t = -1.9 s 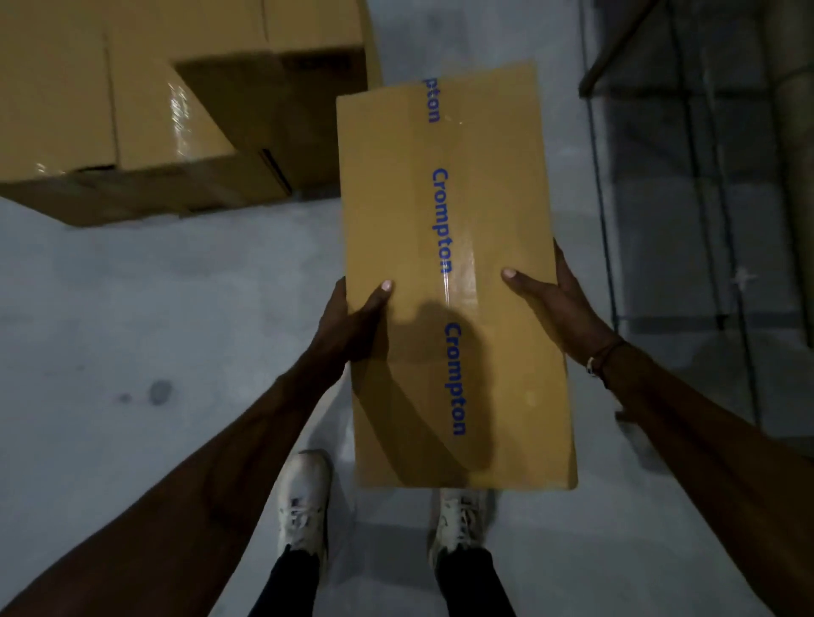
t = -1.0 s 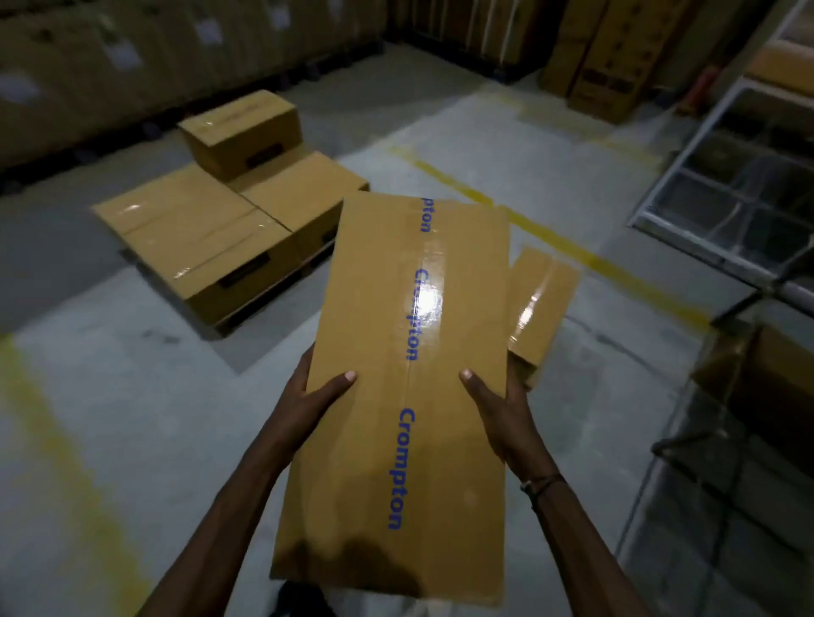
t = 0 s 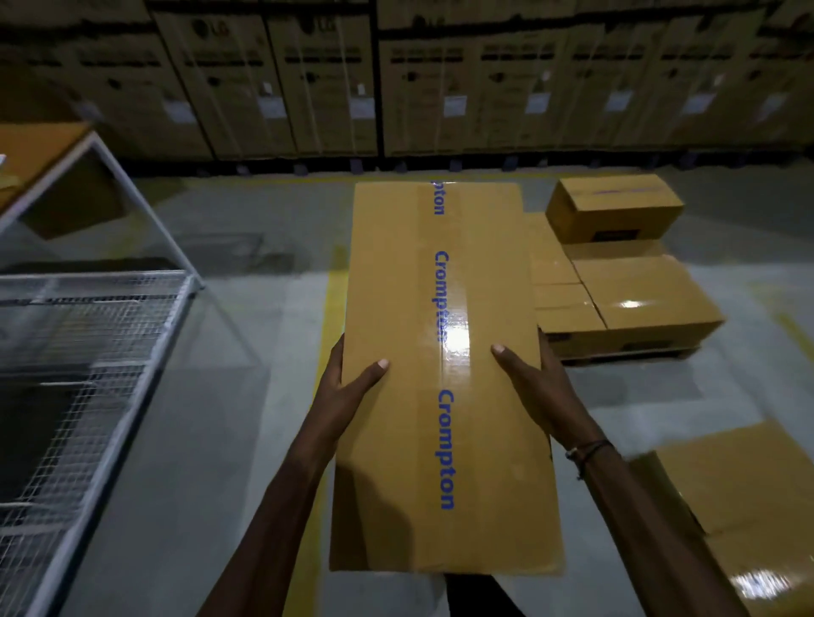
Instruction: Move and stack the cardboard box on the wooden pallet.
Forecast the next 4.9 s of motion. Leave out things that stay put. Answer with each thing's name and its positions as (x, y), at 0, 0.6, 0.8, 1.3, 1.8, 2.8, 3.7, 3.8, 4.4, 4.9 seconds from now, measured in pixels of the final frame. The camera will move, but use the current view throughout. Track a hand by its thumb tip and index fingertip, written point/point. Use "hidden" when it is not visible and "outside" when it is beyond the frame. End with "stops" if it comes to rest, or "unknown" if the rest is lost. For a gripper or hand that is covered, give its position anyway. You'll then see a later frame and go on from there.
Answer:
cardboard box with blue Crompton tape: (444, 363) (389, 198) (361, 171) (329, 114) (359, 80) (451, 69) (515, 140) (516, 153) (514, 184) (514, 188)
left hand: (384, 357)/(358, 331) (345, 189)/(321, 184) (320, 163)/(301, 160) (294, 94)/(286, 98) (334, 64)/(328, 62) (447, 58)/(455, 61) (512, 135)/(515, 144) (513, 146)/(515, 156) (511, 181)/(514, 186) (509, 186)/(512, 189)
right hand: (497, 347)/(512, 320) (423, 169)/(432, 162) (389, 146)/(402, 136) (355, 99)/(372, 96) (379, 67)/(396, 69) (469, 74)/(484, 86) (530, 154)/(539, 170) (531, 169)/(540, 184) (527, 200)/(534, 214) (526, 204)/(534, 216)

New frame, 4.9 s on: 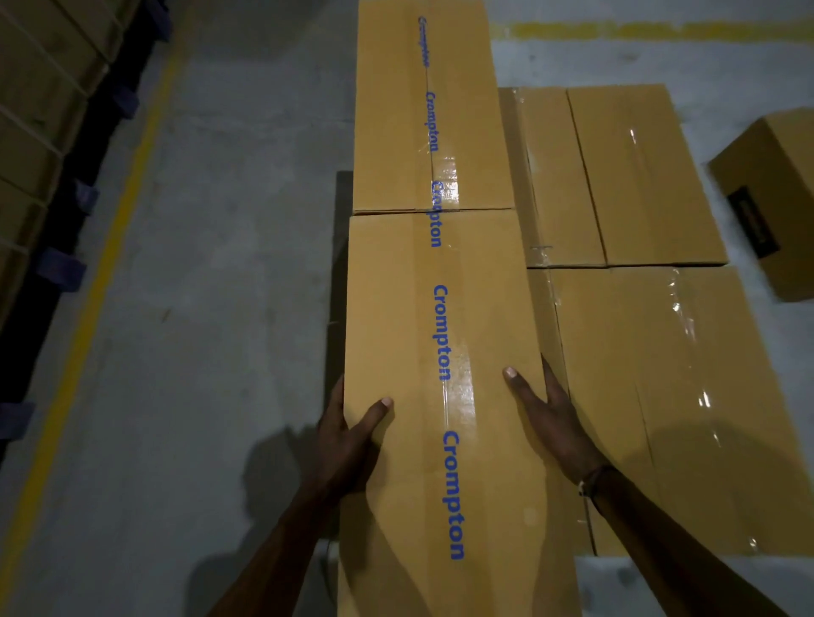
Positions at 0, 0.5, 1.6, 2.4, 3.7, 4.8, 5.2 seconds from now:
cardboard box with blue Crompton tape: (448, 401) (448, 398) (448, 431) (440, 436) (402, 270) stops
left hand: (389, 399)/(358, 372) (391, 402)/(357, 378) (350, 573)/(338, 535) (340, 585)/(329, 533) unknown
right hand: (510, 367)/(523, 344) (514, 375)/(526, 358) (556, 580)/(569, 530) (544, 592)/(556, 536) unknown

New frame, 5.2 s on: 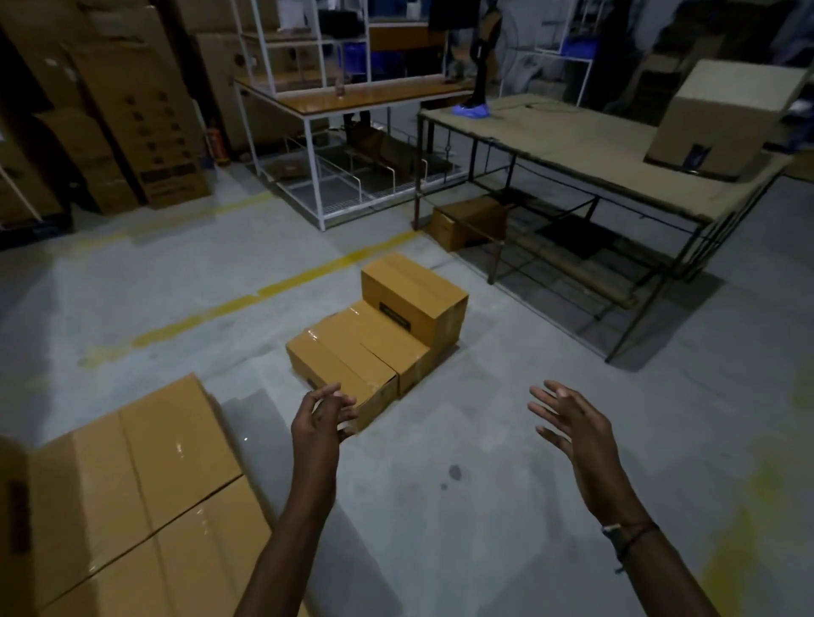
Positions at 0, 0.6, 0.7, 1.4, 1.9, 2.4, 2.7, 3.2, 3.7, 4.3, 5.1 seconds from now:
plain cardboard box with clear tape: (413, 296) (413, 296) (413, 296) (413, 296) (413, 296) (413, 296) (411, 292) (415, 263) (425, 203) (451, 210) (567, 343)
left hand: (335, 395)/(344, 387) (437, 276)/(438, 273) (448, 263)/(449, 261) (426, 241)/(422, 247) (411, 237)/(400, 253) (406, 279)/(392, 293) (407, 287)/(390, 296) (411, 255)/(392, 262) (429, 186)/(403, 196) (478, 193)/(454, 207) (647, 315)/(672, 366)
right hand: (562, 394)/(545, 384) (574, 259)/(562, 260) (574, 247)/(563, 248) (494, 207)/(491, 208) (453, 220)/(454, 225) (432, 264)/(434, 267) (429, 275)/(428, 273) (433, 244)/(429, 244) (444, 174)/(434, 175) (466, 174)/(447, 169) (555, 281)/(531, 287)

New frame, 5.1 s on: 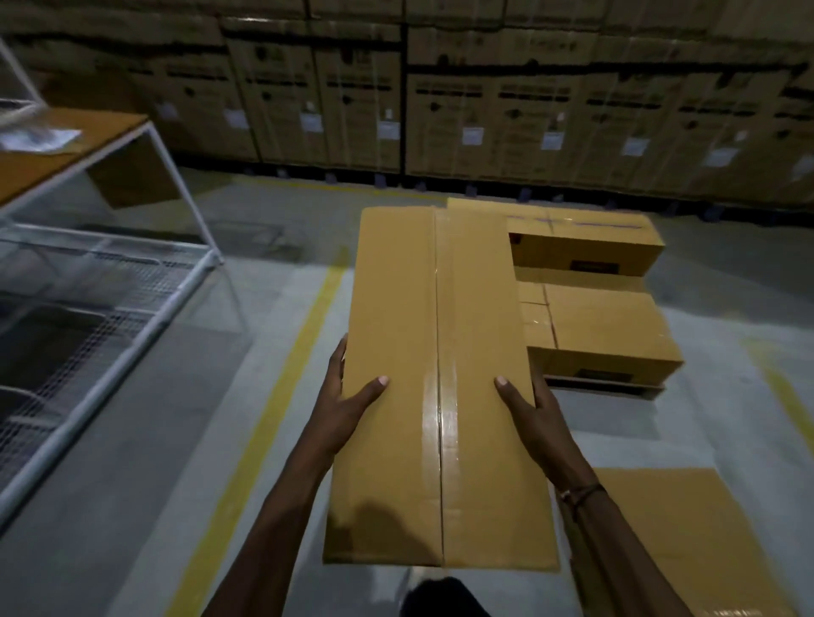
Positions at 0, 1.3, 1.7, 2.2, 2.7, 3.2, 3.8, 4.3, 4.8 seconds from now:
plain cardboard box with clear tape: (439, 375) (348, 171) (391, 154) (461, 163) (486, 179) (498, 192) (503, 239) (501, 252) (501, 253)
left hand: (386, 374)/(347, 332) (315, 156)/(305, 149) (365, 133)/(366, 122) (443, 136)/(451, 127) (478, 150)/(492, 145) (490, 165)/(508, 168) (495, 216)/(510, 220) (492, 233)/(506, 232) (489, 236)/(504, 233)
right hand: (502, 380)/(513, 351) (372, 160)/(391, 157) (404, 145)/(427, 147) (466, 158)/(490, 167) (487, 162)/(508, 183) (495, 182)/(509, 198) (497, 238)/(510, 252) (498, 253)/(507, 267) (496, 253)/(506, 268)

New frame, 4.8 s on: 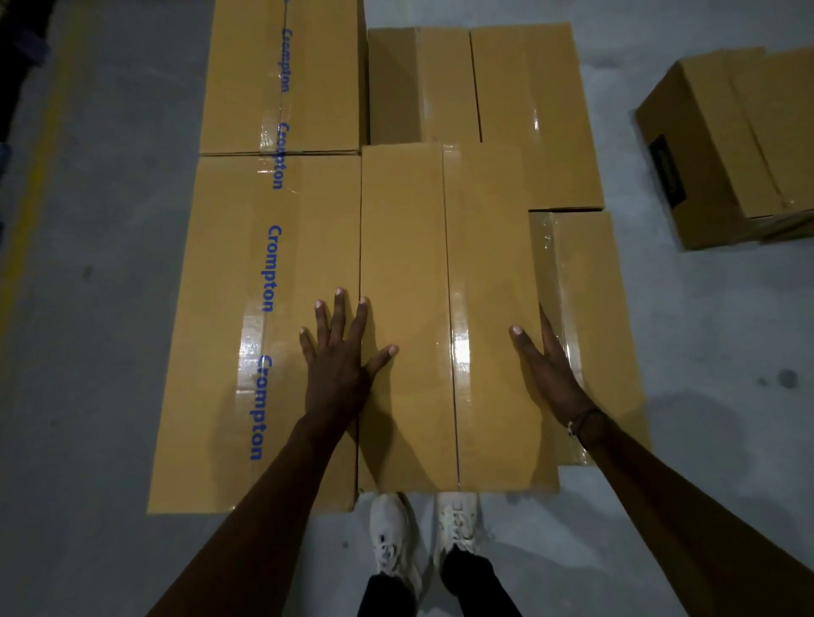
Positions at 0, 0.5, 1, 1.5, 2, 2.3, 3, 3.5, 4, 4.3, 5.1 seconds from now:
plain cardboard box with clear tape: (452, 309) (452, 297) (452, 291) (457, 301) (452, 304) (449, 307) (436, 310) stops
left hand: (394, 347)/(361, 299) (389, 498)/(369, 388) (355, 515)/(372, 411) (357, 509)/(371, 420) (354, 508)/(371, 422) (351, 529)/(363, 431) unknown
right hand: (518, 327)/(536, 299) (522, 428)/(539, 402) (517, 436)/(522, 416) (519, 460)/(526, 429) (520, 460)/(528, 433) (528, 470)/(560, 441) unknown

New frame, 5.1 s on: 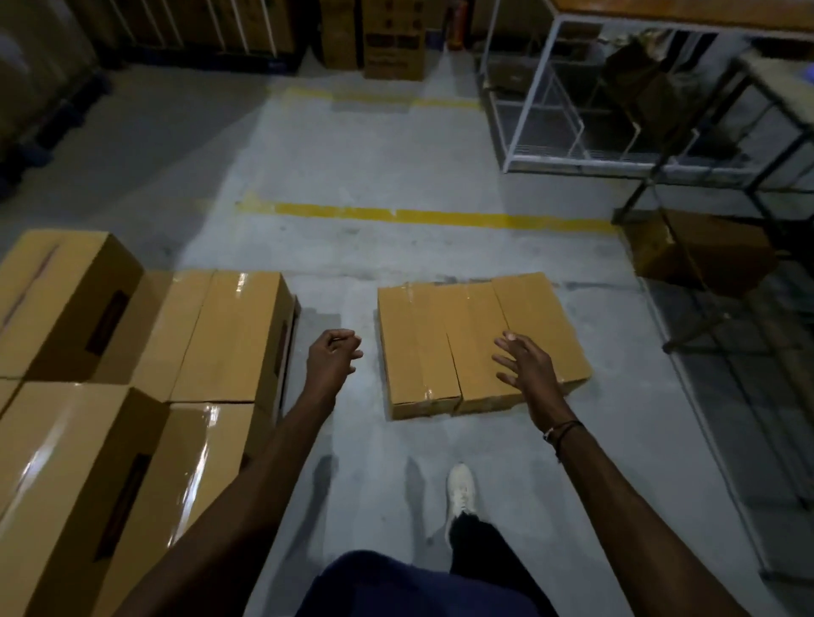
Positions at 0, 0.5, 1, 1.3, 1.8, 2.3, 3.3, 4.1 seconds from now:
plain cardboard box with worn edges: (417, 350) (417, 350) (417, 350) (418, 345) (408, 344) (408, 344) (398, 258) (233, 592)
left hand: (356, 338)/(355, 338) (392, 317)/(388, 325) (391, 335)/(382, 345) (392, 336)/(380, 345) (380, 337)/(375, 346) (381, 342)/(378, 347) (355, 261)/(338, 250) outside
right hand: (507, 338)/(500, 335) (483, 304)/(483, 301) (450, 331)/(453, 326) (447, 334)/(450, 327) (434, 335)/(443, 326) (426, 330)/(434, 325) (437, 209)/(434, 193) (263, 473)/(213, 427)

